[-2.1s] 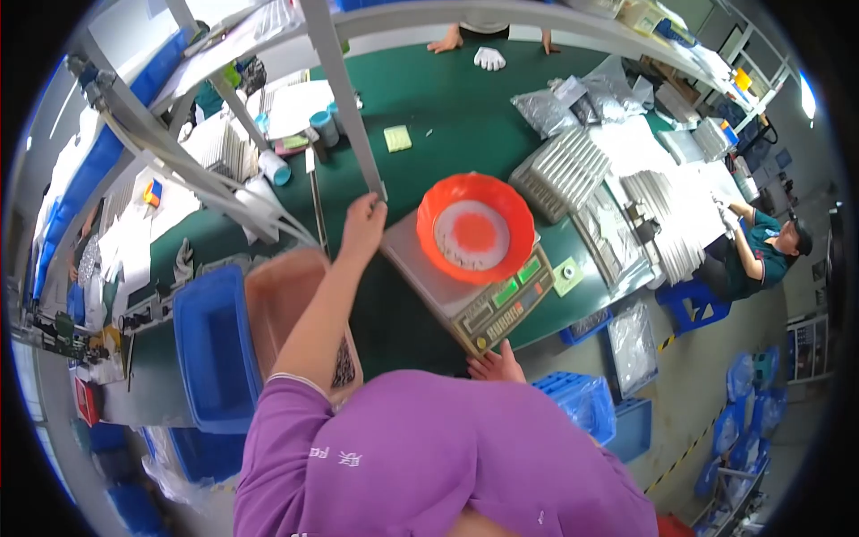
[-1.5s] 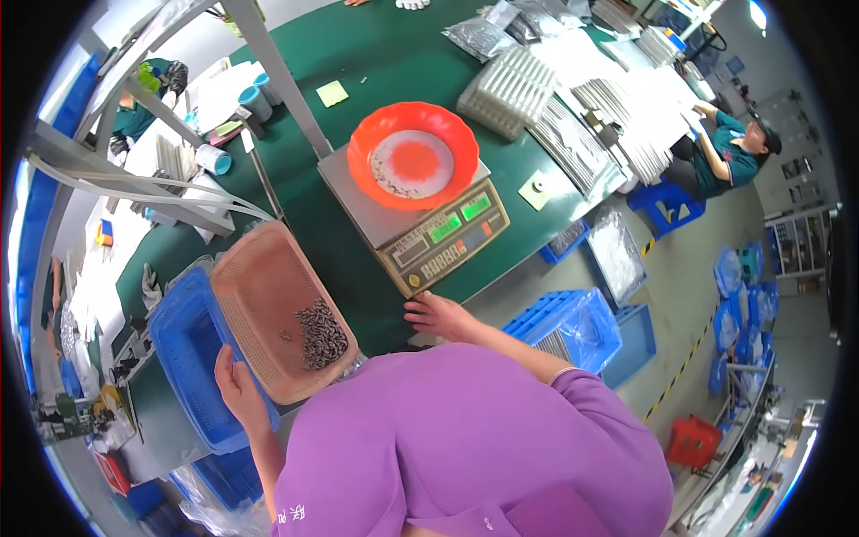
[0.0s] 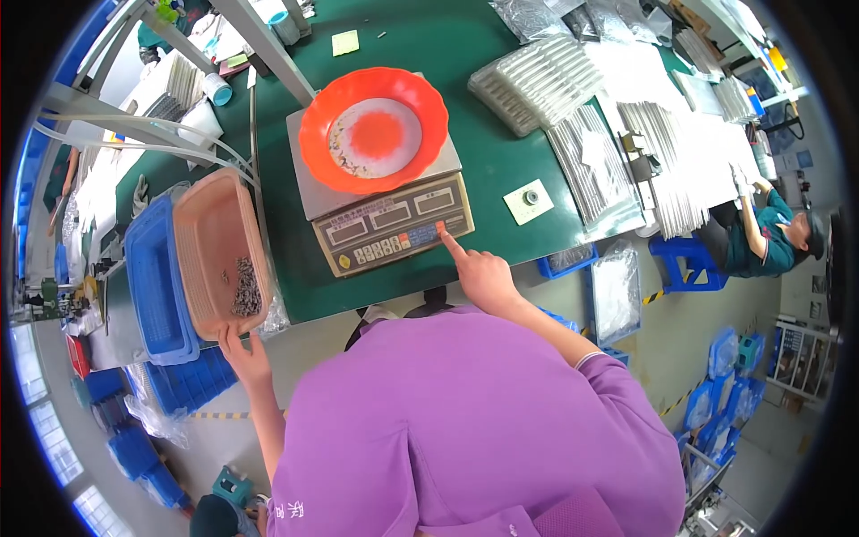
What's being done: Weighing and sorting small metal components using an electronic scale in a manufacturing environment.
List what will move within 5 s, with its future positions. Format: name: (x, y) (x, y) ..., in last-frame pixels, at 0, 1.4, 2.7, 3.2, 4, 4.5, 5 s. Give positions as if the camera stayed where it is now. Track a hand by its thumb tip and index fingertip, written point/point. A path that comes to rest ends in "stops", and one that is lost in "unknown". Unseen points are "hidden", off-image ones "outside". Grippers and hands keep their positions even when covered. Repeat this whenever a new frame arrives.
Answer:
left hand: (251, 335)/(234, 322) (263, 331)/(245, 312) (268, 326)/(241, 310) (255, 301)/(228, 279) (254, 270)/(252, 263) (221, 264)/(225, 265) (216, 265)/(217, 266)
right hand: (469, 269)/(449, 230) (436, 272)/(416, 241) (452, 263)/(435, 231) (434, 259)/(416, 234) (392, 268)/(388, 257) (336, 278)/(327, 266) (311, 302)/(301, 290)

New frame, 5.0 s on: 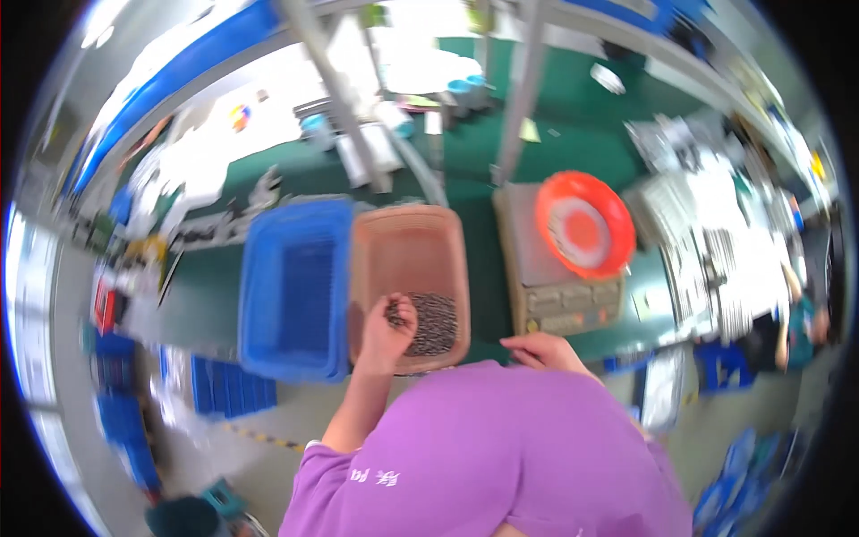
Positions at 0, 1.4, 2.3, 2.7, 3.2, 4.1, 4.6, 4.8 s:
handful of small metal pins: (393, 314) (540, 295) hidden hidden (543, 301) (543, 298) (543, 296) (537, 292)
left hand: (391, 293)/(397, 295) (546, 277)/(556, 279) (523, 273)/(540, 277) (534, 283)/(544, 287) (538, 280)/(553, 285) (538, 272)/(558, 276) stops
right hand: (519, 355)/(511, 343) (600, 257)/(598, 243) (555, 299)/(551, 281) (562, 315)/(556, 302) (580, 281)/(577, 271) (561, 302)/(553, 292) (599, 234)/(601, 231) (566, 283)/(564, 270)

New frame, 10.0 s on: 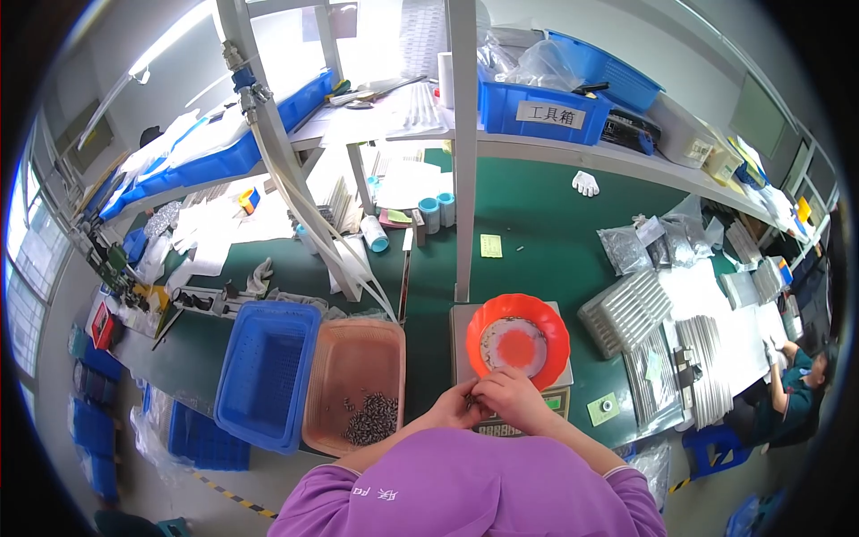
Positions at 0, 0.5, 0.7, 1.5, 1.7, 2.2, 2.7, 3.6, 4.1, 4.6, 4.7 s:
right hand: (487, 400)/(481, 392) (504, 377)/(505, 362) (481, 406)/(477, 394) (490, 400)/(484, 391) (497, 384)/(496, 376) (513, 359)/(510, 349) (484, 404)/(475, 395) (479, 404)/(477, 395) (484, 404)/(477, 397) (527, 346)/(527, 338) (514, 360)/(514, 352)

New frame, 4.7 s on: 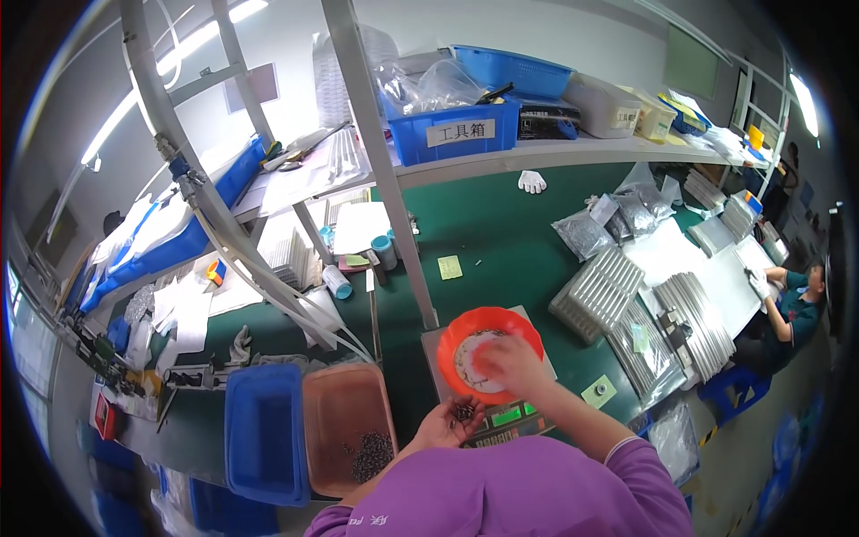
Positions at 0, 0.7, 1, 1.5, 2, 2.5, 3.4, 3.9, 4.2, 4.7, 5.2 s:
handful of small metal pins: (463, 411) (463, 410) (463, 410) hidden hidden hidden (448, 414) (446, 416) (445, 417) (443, 419) hidden
left hand: (450, 398)/(469, 397) (453, 397)/(469, 394) (451, 398)/(466, 397) (447, 396)/(464, 394) (446, 398)/(461, 396) (454, 400)/(470, 398) (445, 399)/(457, 401) (444, 400)/(460, 397) (444, 402)/(458, 398) (441, 400)/(453, 397) (424, 392)/(446, 391)
right hand: (488, 371)/(486, 364) (470, 415)/(457, 411) (485, 373)/(479, 366) (472, 416)/(462, 408) (474, 417)/(463, 413) (474, 419)/(460, 415) (493, 359)/(482, 348) (469, 416)/(462, 411) (460, 412)/(459, 404) (499, 349)/(494, 335) (459, 418)/(452, 410)

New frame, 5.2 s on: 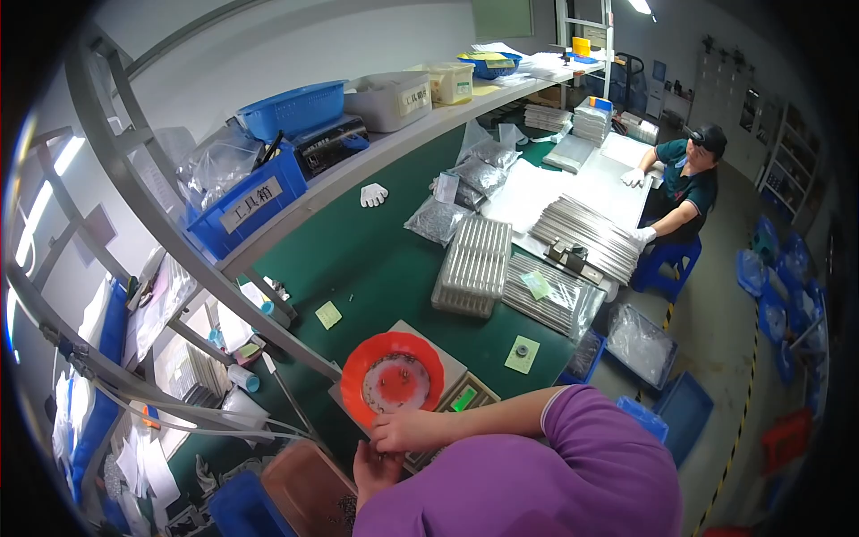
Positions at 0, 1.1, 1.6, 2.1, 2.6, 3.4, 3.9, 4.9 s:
orange plastic bowl: (393, 381) (393, 381) (393, 381) (393, 381) (393, 381) (393, 381) (397, 380) (289, 479)
handful of small metal pins: hidden hidden (392, 449) (395, 453) (397, 456) (396, 459) (390, 468) hidden
left hand: (359, 441)/(377, 430) (381, 440)/(388, 434) (372, 439)/(389, 431) (374, 442)/(387, 433) (374, 444)/(399, 433) (372, 447)/(397, 435) (373, 457)/(387, 451) (322, 506)/(326, 491)
right hand: (396, 450)/(385, 447) (395, 436)/(384, 432) (389, 409)/(382, 401) (403, 447)/(399, 445) (398, 411)/(393, 405) (424, 358)/(419, 353) (439, 364)/(448, 359) (327, 464)/(313, 443)

